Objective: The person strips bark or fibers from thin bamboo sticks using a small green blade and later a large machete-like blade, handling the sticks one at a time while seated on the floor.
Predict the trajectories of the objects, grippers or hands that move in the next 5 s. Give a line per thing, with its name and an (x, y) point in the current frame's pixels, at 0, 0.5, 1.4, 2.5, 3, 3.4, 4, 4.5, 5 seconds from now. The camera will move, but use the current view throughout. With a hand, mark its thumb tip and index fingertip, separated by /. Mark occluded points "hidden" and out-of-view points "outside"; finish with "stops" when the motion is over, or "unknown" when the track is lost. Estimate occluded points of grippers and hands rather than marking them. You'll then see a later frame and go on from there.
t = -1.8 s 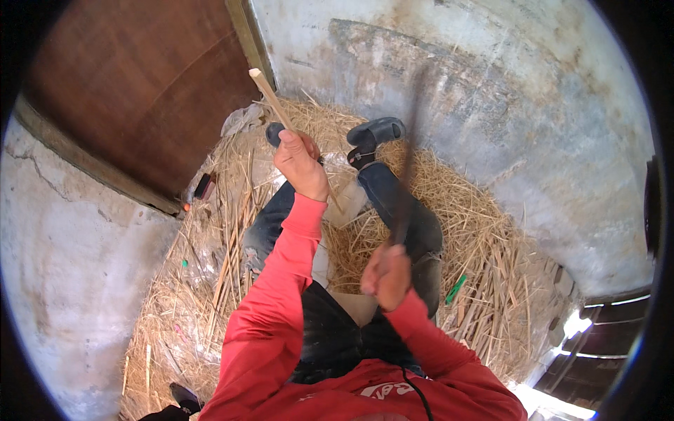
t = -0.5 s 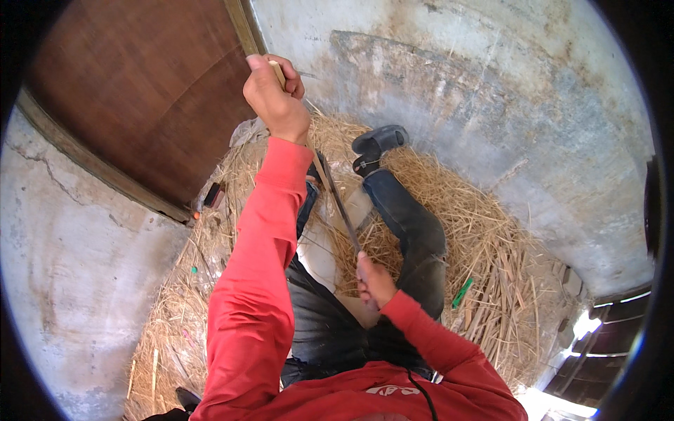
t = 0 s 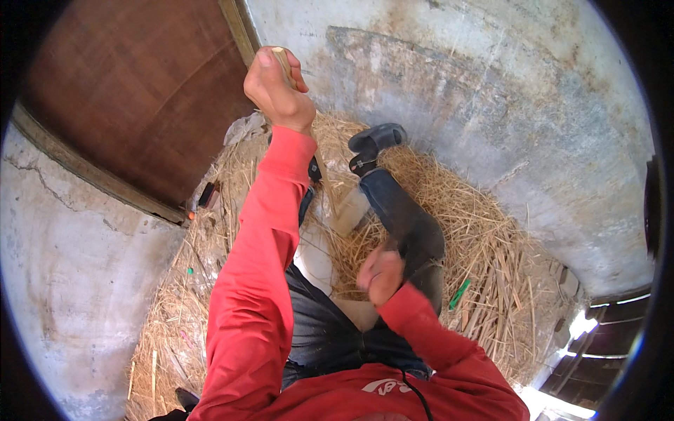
thin bamboo stick: (311, 145) (303, 146) (298, 147) (301, 148) (298, 138) (291, 139) stops
large dark machete: (394, 234) (523, 175) (369, 248) (337, 228) (353, 236) (489, 140) (427, 129) (360, 192) (349, 241)
left hand: (252, 55)/(293, 62) (240, 64)/(280, 68) (234, 65)/(273, 69) (247, 61)/(282, 69) (241, 62)/(279, 66) (231, 61)/(266, 65) (239, 54)/(268, 64) (241, 52)/(270, 66) (227, 69)/(262, 80)
right hand: (385, 257)/(375, 266) (459, 232)/(412, 240) (375, 262)/(366, 281) (372, 248)/(359, 275) (370, 251)/(362, 270) (450, 216)/(403, 233) (411, 208)/(384, 226) (369, 225)/(362, 249) (360, 259)/(356, 281)

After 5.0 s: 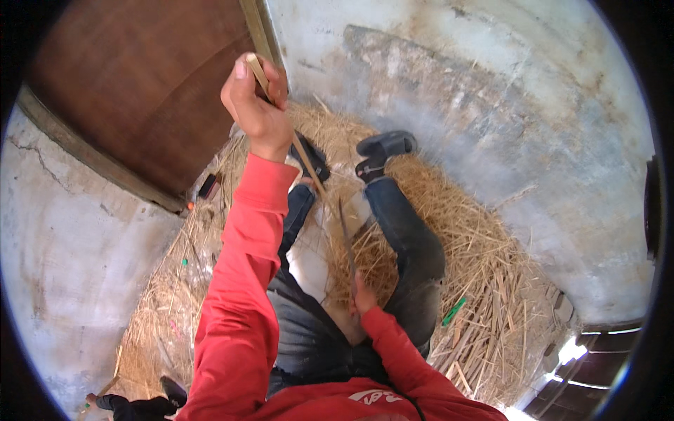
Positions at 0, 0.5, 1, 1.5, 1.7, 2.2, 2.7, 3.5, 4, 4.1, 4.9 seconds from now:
thin bamboo stick: (297, 145) (291, 150) (283, 147) (278, 143) (287, 138) (304, 139) (307, 140) (295, 144) (282, 173) (284, 173) (273, 168)
large dark machete: (349, 250) (344, 255) (405, 215) (424, 157) (368, 255) (445, 148) (483, 206) (344, 265) (424, 203) (339, 266) (371, 240)
left hand: (228, 64)/(268, 78) (220, 70)/(259, 79) (215, 71)/(256, 81) (207, 57)/(241, 92) (221, 52)/(254, 91) (242, 83)/(289, 115) (278, 90)/(310, 123) (268, 93)/(285, 113) (216, 125)/(257, 138) (212, 133)/(254, 137) (205, 139)/(241, 136)
right hand: (358, 270)/(352, 291) (357, 268)/(350, 287) (370, 263)/(354, 274) (405, 229)/(375, 245) (374, 269)/(357, 282) (436, 219)/(400, 243) (418, 276)/(378, 284) (354, 274)/(344, 293) (379, 257)/(357, 266) (355, 274)/(346, 287) (376, 259)/(361, 279)

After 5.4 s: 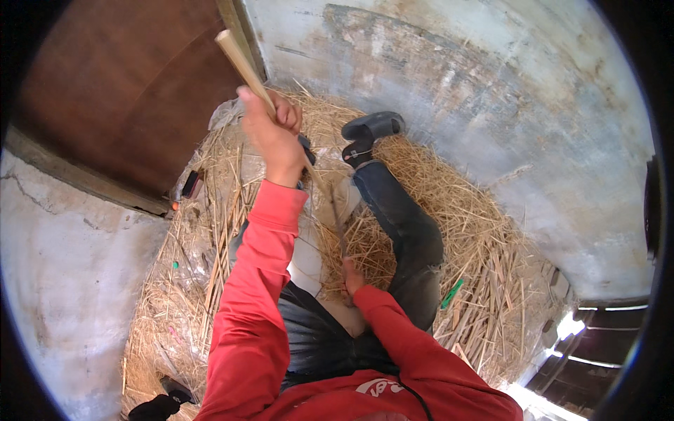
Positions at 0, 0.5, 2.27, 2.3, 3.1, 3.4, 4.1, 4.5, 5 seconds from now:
thin bamboo stick: (288, 134) (282, 121) (282, 127) (283, 126) (258, 128) (273, 116) (269, 120) (262, 135) (283, 131)
large dark machete: (340, 234) (343, 234) (412, 126) (435, 123) (357, 231) (353, 179) (387, 153) (350, 206) (341, 231)
left hand: (239, 91)/(280, 113) (257, 100)/(291, 126) (270, 118)/(297, 144) (270, 119)/(297, 143) (243, 122)/(275, 141) (261, 114)/(289, 137) (253, 112)/(283, 135) (240, 126)/(272, 146) (261, 116)/(289, 148)
right hand: (348, 252)/(345, 273) (350, 249)/(349, 268) (404, 194)/(378, 219) (403, 206)/(375, 226) (361, 249)/(350, 266) (364, 220)/(352, 245) (370, 230)/(351, 246) (361, 233)/(347, 256) (353, 251)/(350, 271)

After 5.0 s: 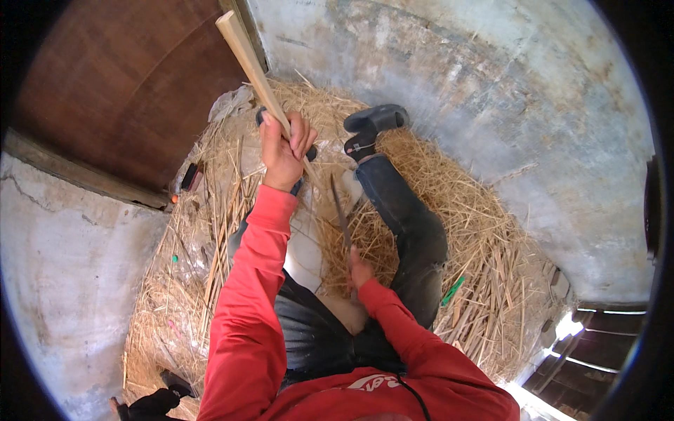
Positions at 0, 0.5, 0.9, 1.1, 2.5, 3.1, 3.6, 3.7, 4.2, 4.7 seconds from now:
thin bamboo stick: (283, 125) (297, 115) (286, 118) (294, 116) (268, 127) (275, 138) (304, 129) (304, 121) (300, 115) (281, 116)
large dark machete: (343, 226) (343, 238) (440, 124) (344, 235) (428, 150) (378, 196) (344, 239) (352, 211) (352, 243) (338, 237)
left hand: (259, 109)/(290, 142) (277, 104)/(304, 139) (263, 110)/(293, 144) (273, 108)/(299, 142) (246, 121)/(280, 147) (252, 140)/(291, 162) (288, 125)/(314, 152) (290, 119)/(315, 150) (288, 110)/(312, 142) (262, 107)/(292, 138)
right hand: (355, 247)/(352, 268) (349, 257)/(347, 279) (426, 199)/(386, 220) (373, 254)/(360, 276) (418, 235)/(381, 258) (390, 253)/(375, 281) (357, 272)/(351, 294) (367, 255)/(354, 281) (352, 258)/(345, 276) (342, 259)/(335, 277)

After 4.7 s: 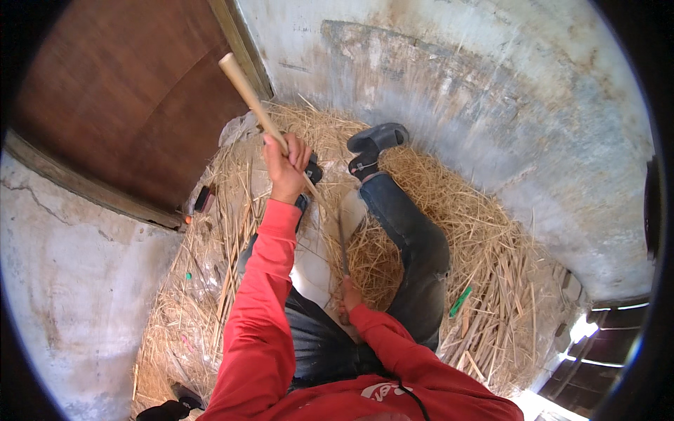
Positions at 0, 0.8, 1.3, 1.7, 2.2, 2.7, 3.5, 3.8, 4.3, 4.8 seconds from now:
thin bamboo stick: (280, 142) (302, 144) (305, 140) (305, 141) (290, 146) (279, 156) (274, 257) (301, 222) (424, 196) (327, 182)
large dark machete: (343, 253) (369, 233) (356, 250) (390, 219) (402, 202) (369, 235) (461, 186) (529, 195) (599, 188) (533, 178)
left hand: (263, 135)/(291, 161) (283, 139)/(309, 167) (288, 139)/(312, 166) (291, 136)/(314, 165) (273, 143)/(301, 167) (260, 154)/(291, 174) (138, 289)/(159, 289) (172, 244)/(184, 228) (354, 230)/(347, 194) (333, 178)/(327, 163)
right hand: (347, 273)/(341, 291) (380, 264)/(365, 286) (366, 270)/(356, 288) (380, 260)/(360, 274) (378, 255)/(364, 269) (369, 265)/(365, 283) (403, 226)/(404, 229) (455, 193)/(466, 205) (473, 183)/(499, 194) (420, 235)/(440, 244)

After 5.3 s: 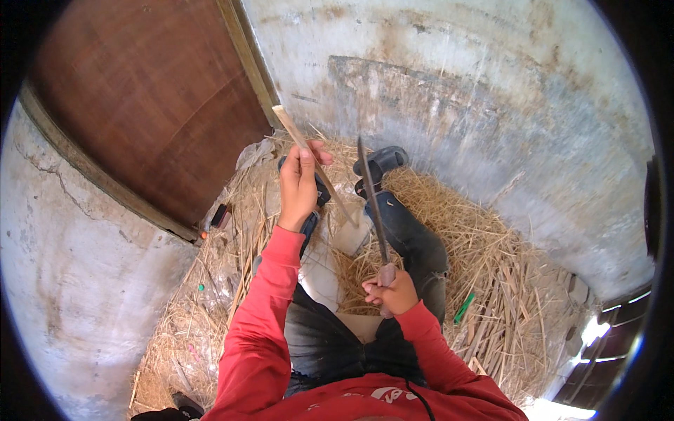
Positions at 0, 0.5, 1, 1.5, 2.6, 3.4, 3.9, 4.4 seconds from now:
thin bamboo stick: (316, 165) (308, 160) (319, 148) (316, 144) (300, 146) (316, 155) (304, 158) (302, 156)
large dark machete: (376, 216) (345, 236) (496, 163) (463, 173) (518, 175) (349, 248) (341, 253) (333, 236)
left hand: (306, 147)/(321, 149) (280, 130)/(303, 151) (299, 120)/(320, 143) (296, 121)/(317, 144) (262, 89)/(293, 94) (278, 84)/(296, 96) (262, 93)/(280, 103) (251, 93)/(273, 101)
right hand: (368, 284)/(375, 287) (367, 277)/(363, 303) (454, 222)/(409, 240) (411, 243)/(390, 269) (463, 235)/(417, 239) (357, 278)/(356, 298) (343, 274)/(346, 287) (339, 280)/(340, 293)

